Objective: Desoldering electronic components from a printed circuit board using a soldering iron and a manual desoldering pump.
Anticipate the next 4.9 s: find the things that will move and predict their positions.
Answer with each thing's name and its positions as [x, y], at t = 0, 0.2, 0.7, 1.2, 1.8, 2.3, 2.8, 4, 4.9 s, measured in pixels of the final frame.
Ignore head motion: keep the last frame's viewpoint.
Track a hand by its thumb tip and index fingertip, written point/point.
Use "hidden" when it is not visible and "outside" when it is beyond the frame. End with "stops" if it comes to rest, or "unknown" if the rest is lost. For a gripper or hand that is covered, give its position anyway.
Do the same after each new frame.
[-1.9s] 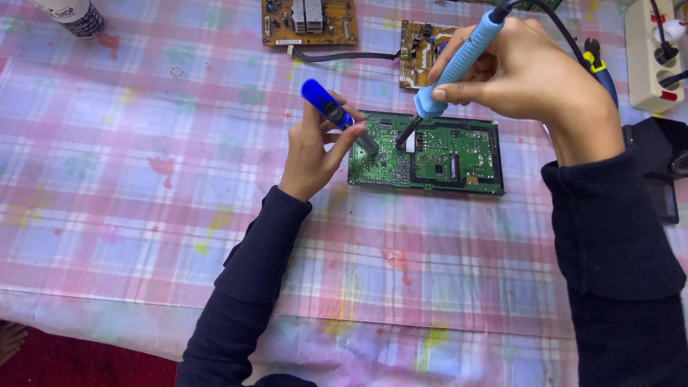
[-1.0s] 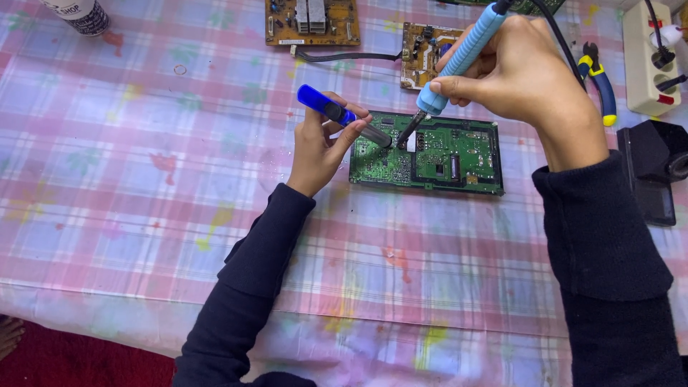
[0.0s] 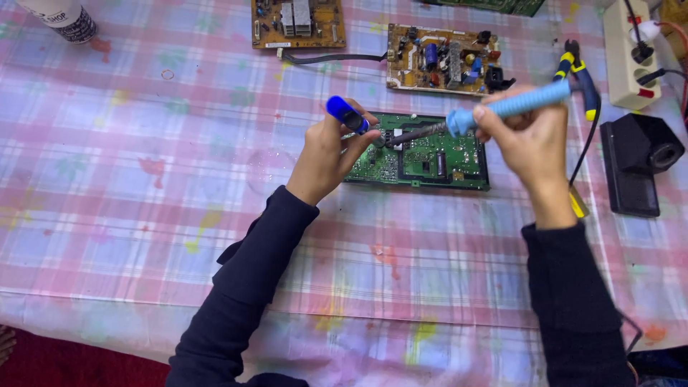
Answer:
light blue soldering iron: [482, 115] [494, 139] [509, 155] [490, 160] [483, 161] [468, 124] [427, 79] [421, 87] [429, 86]
blue desoldering pump: [358, 123] [378, 116] [401, 82] [271, 103] [297, 107] [287, 107] [269, 111] [268, 134] [286, 117]
left hand: [375, 136]/[361, 116] [395, 133]/[383, 112] [417, 102]/[407, 58] [290, 100]/[276, 91] [303, 108]/[298, 96] [301, 108]/[291, 95] [289, 101]/[271, 96] [272, 131]/[284, 128] [302, 110]/[289, 93]
right hand: [475, 109]/[481, 107] [503, 132]/[510, 130] [519, 149]/[524, 148] [500, 153]/[506, 151] [493, 153]/[497, 151] [461, 115]/[472, 113] [408, 89]/[422, 79] [403, 97]/[412, 88] [417, 91]/[426, 84]

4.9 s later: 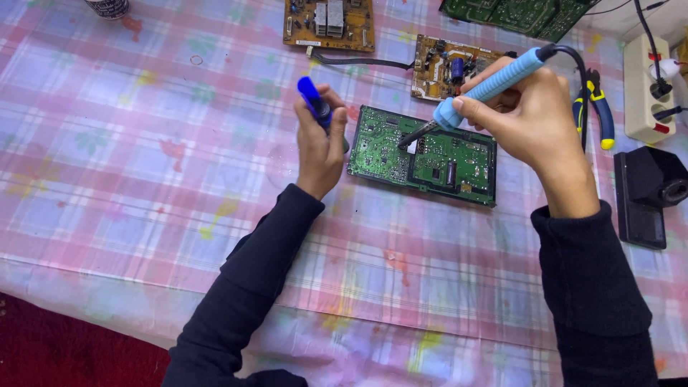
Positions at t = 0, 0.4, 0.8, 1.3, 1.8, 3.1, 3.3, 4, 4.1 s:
light blue soldering iron: [469, 99] [503, 141] [507, 167] [515, 174] [587, 182] [518, 146] [488, 128] [584, 150] [608, 170]
blue desoldering pump: [323, 114] [357, 133] [330, 116] [342, 114] [334, 125] [378, 148] [397, 162] [328, 103] [328, 100]
green circuit board with white label: [424, 155] [432, 154] [431, 154] [435, 161] [437, 168] [418, 158] [409, 157] stops
left hand: [341, 109]/[328, 91] [372, 133]/[372, 113] [343, 106]/[334, 107] [360, 112]/[346, 105] [351, 119]/[337, 110] [394, 167]/[389, 126] [414, 182]/[407, 150] [342, 103]/[336, 85] [341, 103]/[336, 85]
right hand: [456, 102]/[466, 97] [503, 132]/[512, 134] [512, 157]/[520, 163] [524, 166]/[528, 171] [608, 175]/[619, 181] [515, 137]/[525, 137] [484, 118]/[493, 118] [599, 138]/[609, 146] [630, 154]/[633, 161]

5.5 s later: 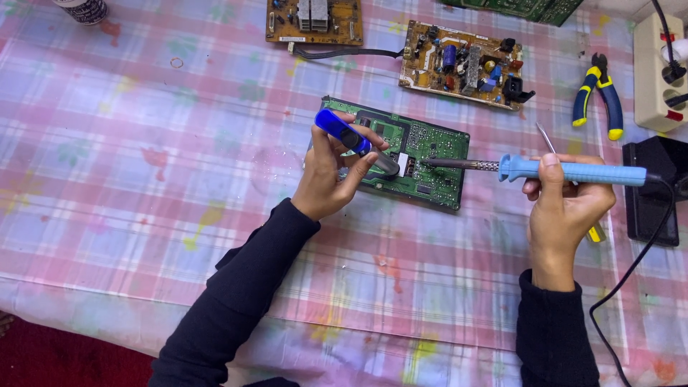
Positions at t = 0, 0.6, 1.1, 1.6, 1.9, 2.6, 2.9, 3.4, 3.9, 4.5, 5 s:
light blue soldering iron: [532, 169] [534, 159] [522, 121] [515, 115] [510, 118] [501, 102] [497, 106] [506, 104] [506, 123] [502, 114] [532, 174]
right hand: [549, 154]/[554, 165] [547, 144]/[552, 152] [511, 124]/[518, 115] [503, 120]/[511, 109] [494, 120]/[507, 113] [487, 96]/[497, 98] [481, 108]/[490, 103] [490, 98]/[503, 99] [495, 118]/[504, 120] [485, 111]/[495, 111] [540, 162]/[544, 173]

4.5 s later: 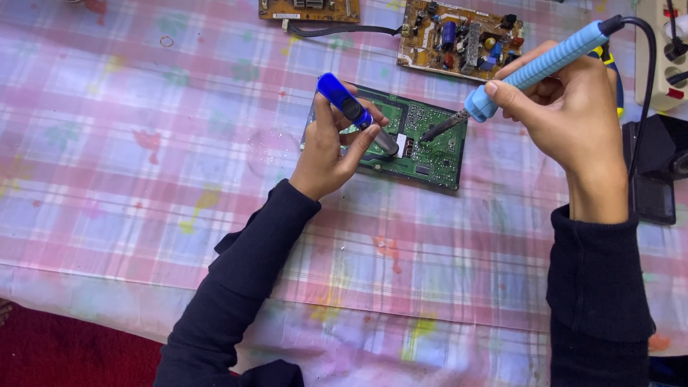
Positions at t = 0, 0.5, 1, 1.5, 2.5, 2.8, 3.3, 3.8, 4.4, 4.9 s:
light blue soldering iron: [505, 87] [533, 151] [531, 173] [508, 202] [470, 237] [487, 225] [501, 201] [520, 164] [511, 168] [514, 168]
blue desoldering pump: [359, 115] [360, 119] [351, 115] [351, 113] [357, 124] [385, 134] [338, 105] [346, 118] [365, 136] [367, 137]
left hand: [376, 128]/[356, 100] [376, 132]/[355, 105] [370, 125]/[345, 100] [368, 124]/[346, 99] [376, 134]/[355, 96] [398, 144]/[380, 123] [358, 119]/[339, 92] [366, 133]/[346, 101] [384, 147]/[368, 120] [385, 148]/[370, 121]
right hand: [487, 85]/[498, 84] [541, 138]/[546, 150] [545, 160]/[545, 171] [516, 200]/[528, 200] [460, 252]/[468, 250] [478, 238]/[490, 237] [504, 206]/[516, 202] [533, 158]/[537, 161] [527, 163]/[528, 168] [528, 163]/[530, 166]

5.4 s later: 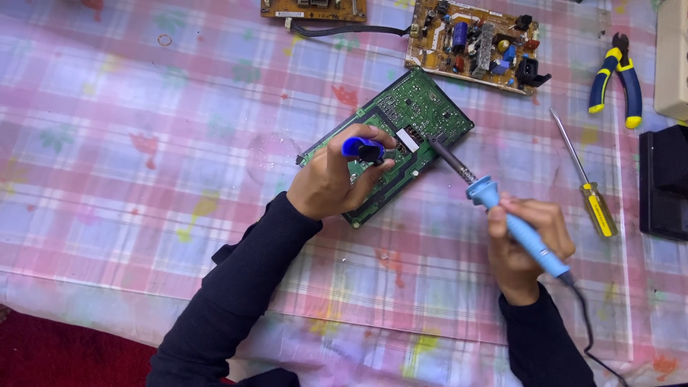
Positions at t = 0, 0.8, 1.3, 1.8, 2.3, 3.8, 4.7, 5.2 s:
light blue soldering iron: [495, 204] [467, 213] [503, 201] [504, 204] [471, 219] [511, 198] [510, 208] [507, 207]
right hand: [497, 206]/[508, 206] [460, 220]/[464, 219] [513, 200]/[517, 200] [518, 199]/[521, 204] [467, 225]/[471, 224] [527, 191]/[525, 197] [520, 208]/[526, 210] [518, 207]/[524, 209]

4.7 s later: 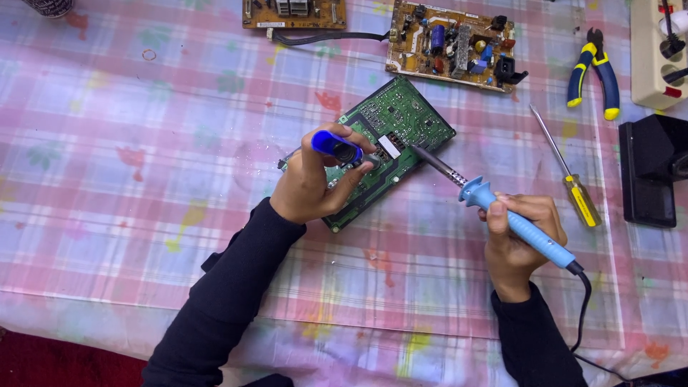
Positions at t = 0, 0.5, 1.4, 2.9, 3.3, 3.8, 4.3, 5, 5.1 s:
light blue soldering iron: [489, 202] [486, 201] [489, 201] [488, 200] [496, 193] [493, 127] [519, 162] [511, 182] [510, 182]
right hand: [499, 201]/[505, 203] [496, 201]/[503, 203] [499, 200]/[506, 200] [501, 197]/[504, 201] [508, 186]/[512, 193] [483, 107]/[494, 119] [527, 146]/[533, 157] [526, 170]/[527, 184] [525, 171]/[527, 185]

